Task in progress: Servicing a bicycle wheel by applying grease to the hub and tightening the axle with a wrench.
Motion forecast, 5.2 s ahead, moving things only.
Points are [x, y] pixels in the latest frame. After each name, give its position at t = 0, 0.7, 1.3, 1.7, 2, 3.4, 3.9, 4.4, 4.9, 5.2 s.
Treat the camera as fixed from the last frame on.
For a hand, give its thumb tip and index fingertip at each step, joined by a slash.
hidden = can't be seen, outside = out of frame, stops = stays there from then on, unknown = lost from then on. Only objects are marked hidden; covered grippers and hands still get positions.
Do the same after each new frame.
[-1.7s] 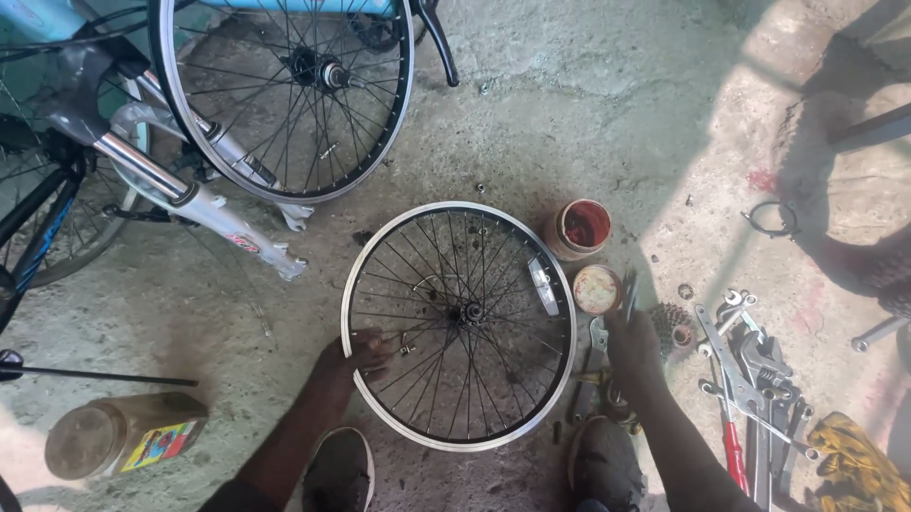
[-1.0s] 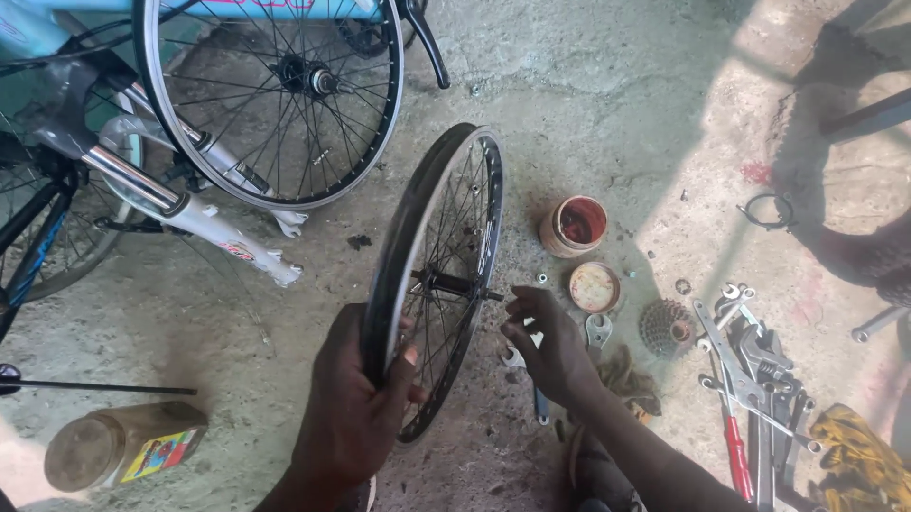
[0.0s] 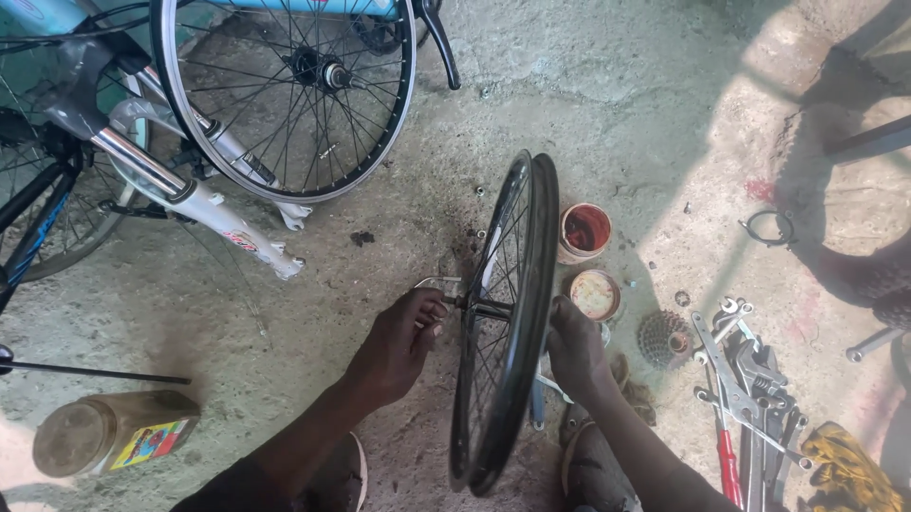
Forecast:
black bicycle wheel with silver rim: [503, 316] [491, 337] [472, 345] [482, 330] [470, 348] [479, 298] [478, 297] [477, 299] [459, 294] [403, 325]
left hand: [436, 323]/[440, 298] [436, 328]/[439, 351] [424, 327]/[425, 371] [432, 332]/[428, 331] [457, 365]/[423, 357] [421, 278]/[421, 295] [421, 272]/[420, 306] [420, 274]/[417, 310] [411, 279]/[411, 296] [371, 270]/[378, 232]
right hand: [535, 317]/[536, 326] [522, 333]/[523, 337] [523, 331]/[521, 368] [513, 335]/[510, 328] [490, 361]/[511, 357] [507, 341]/[508, 345] unknown

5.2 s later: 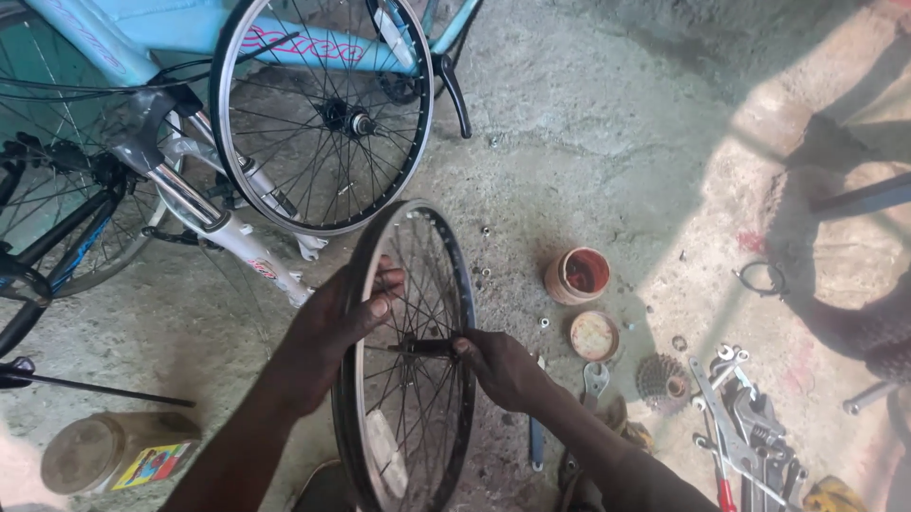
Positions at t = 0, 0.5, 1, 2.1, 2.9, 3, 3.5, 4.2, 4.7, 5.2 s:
black bicycle wheel with silver rim: [407, 351] [370, 272] [414, 268] [439, 282] [444, 285] [442, 284] [450, 281] [458, 280] [460, 284] [444, 275]
silver axle nut: [544, 323] [544, 323] [544, 323] [484, 292] [484, 295] [485, 293] [511, 286] [503, 283] [533, 280] [506, 278]
silver axle nut: [629, 324] [629, 324] [629, 324] [629, 324] [629, 324] [629, 324] [629, 324] hidden hidden [596, 289]
left hand: [383, 299]/[387, 262] [335, 318]/[341, 235] [419, 362]/[408, 300] [444, 391]/[429, 316] [454, 391]/[434, 317] [451, 393]/[434, 319] [456, 392]/[442, 320] [463, 399]/[447, 330] [471, 393]/[456, 327] [444, 367]/[422, 323]
right hand: [457, 334]/[464, 363] [523, 350]/[510, 357] [534, 340]/[536, 336] [485, 300]/[485, 293] [491, 280]/[486, 317] [500, 281]/[493, 343] [484, 324]/[503, 286] [608, 294]/[607, 295] [631, 318]/[630, 307] [584, 309]/[593, 281]

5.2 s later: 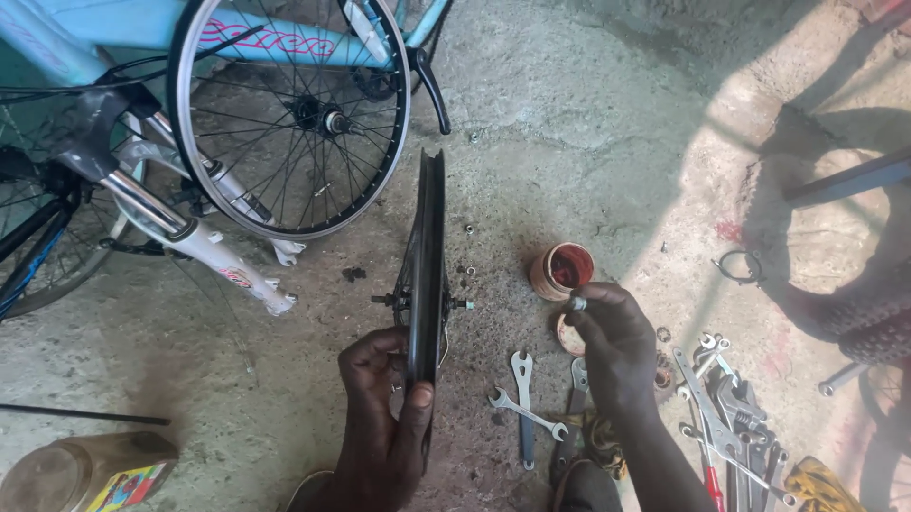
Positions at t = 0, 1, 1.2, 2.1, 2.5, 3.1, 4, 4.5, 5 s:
black bicycle wheel with silver rim: [424, 292] [435, 299] [443, 309] [434, 309] [466, 319] [477, 330] [472, 337] [463, 338] [447, 343]
silver axle nut: [576, 303] [419, 404] [434, 423] [421, 414] [385, 359] [392, 318] [385, 326] [381, 334] [378, 339]
left hand: [425, 388]/[403, 341] [424, 410]/[445, 396] [442, 430]/[459, 419] [433, 425]/[436, 414] [392, 364]/[407, 361] [395, 320]/[402, 315] [388, 321]/[389, 337] [390, 341]/[389, 332] [380, 335]/[384, 358]
right hand: [570, 321]/[577, 293] [481, 391]/[492, 376] [500, 326]/[492, 312] [515, 405]/[524, 355] [492, 317]/[490, 310] [493, 311]/[492, 321] [516, 321]/[511, 329] [480, 322]/[471, 333] [472, 330]/[458, 344]

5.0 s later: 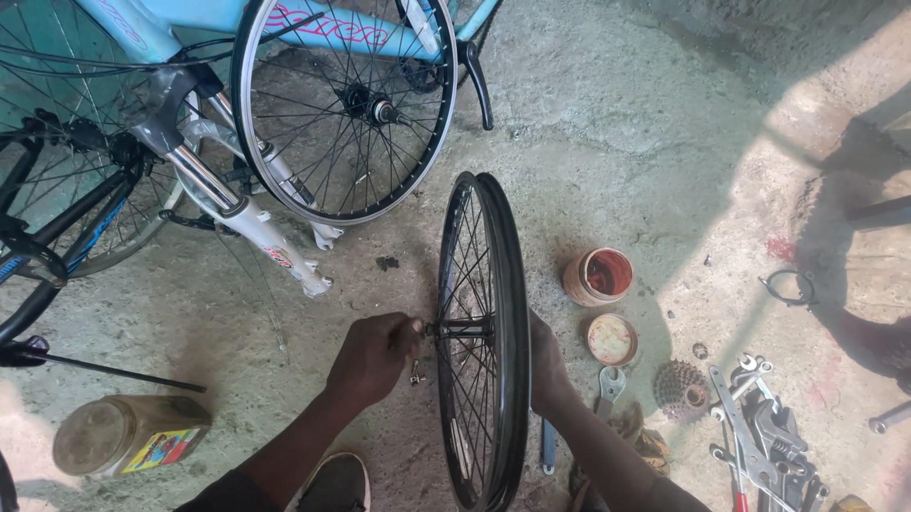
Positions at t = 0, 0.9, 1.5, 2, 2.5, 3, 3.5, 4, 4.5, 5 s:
black bicycle wheel with silver rim: [483, 337] [501, 338] [500, 345] [467, 351] [445, 355] [447, 358] [434, 351] [454, 357] [475, 361] [514, 331]
silver axle nut: [419, 327] [426, 330] [423, 342] [413, 348] hidden hidden hidden hidden hidden hidden
left hand: [417, 323]/[419, 347] [399, 263]/[397, 262] [414, 259]/[413, 263] [408, 353]/[413, 343] [398, 346]/[406, 353] [396, 346]/[409, 350] [392, 331]/[403, 337] [428, 387]/[426, 324] [447, 386]/[424, 349] [485, 313]/[456, 294]
right hand: [509, 326]/[494, 339] [527, 310]/[515, 312] [507, 335]/[491, 331] [505, 352]/[492, 346] [479, 375]/[484, 362] [483, 381]/[489, 359] [485, 373]/[484, 359] [466, 385]/[486, 346] [494, 364]/[498, 359] [518, 363]/[527, 340]

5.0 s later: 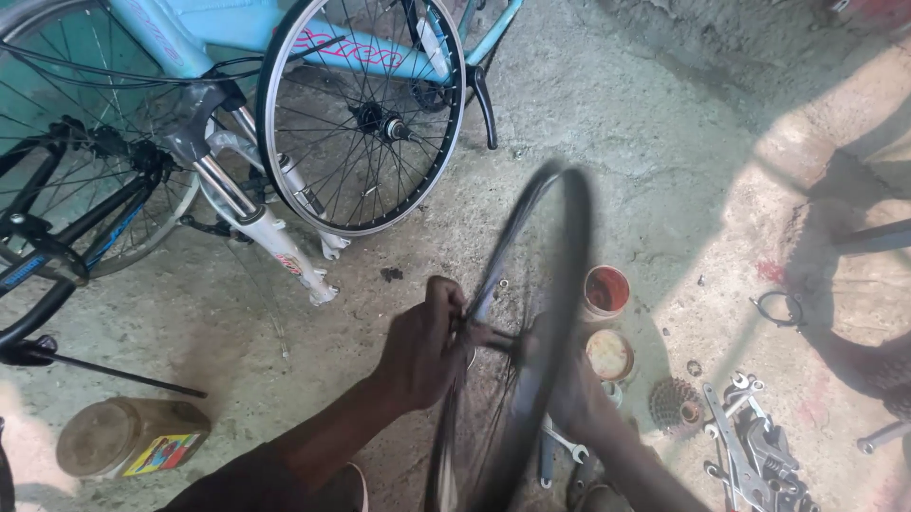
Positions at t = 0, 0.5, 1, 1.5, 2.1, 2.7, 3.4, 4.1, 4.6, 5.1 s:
black bicycle wheel with silver rim: [512, 344] [503, 360] [494, 361] [491, 361] [488, 362] [506, 284] [460, 119] [457, 151] stops
left hand: [486, 325]/[457, 306] [444, 341]/[443, 332] [442, 346]/[442, 342] [442, 348]/[443, 346] [439, 344]/[441, 345] [452, 355]/[474, 294] [416, 135]/[421, 100] [375, 178]/[337, 124] unknown
right hand: [515, 375]/[524, 354] [529, 382]/[527, 357] [522, 363]/[525, 351] [520, 357]/[525, 355] [518, 352]/[518, 357] [540, 337]/[517, 281] [569, 349]/[552, 348] unknown

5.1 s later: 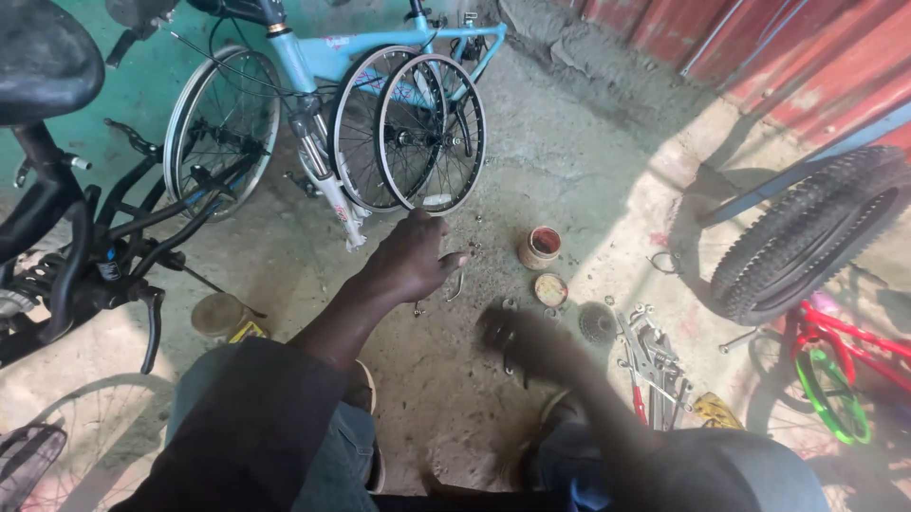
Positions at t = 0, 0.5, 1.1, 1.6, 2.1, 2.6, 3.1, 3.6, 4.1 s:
left hand: [459, 256]/[438, 233] [471, 219]/[464, 208] [449, 212]/[447, 198] [465, 246]/[461, 225] [501, 249]/[494, 230] [516, 230]/[509, 214] [528, 220]/[521, 205] [516, 212]/[511, 206] [517, 212]/[511, 202]
right hand: [486, 349]/[481, 331] [415, 398]/[417, 400] [451, 339]/[448, 327] [530, 225]/[526, 229] [546, 276]/[545, 260] [525, 301]/[524, 285] [548, 289]/[547, 274] [536, 259]/[535, 251] [546, 253]/[546, 239]

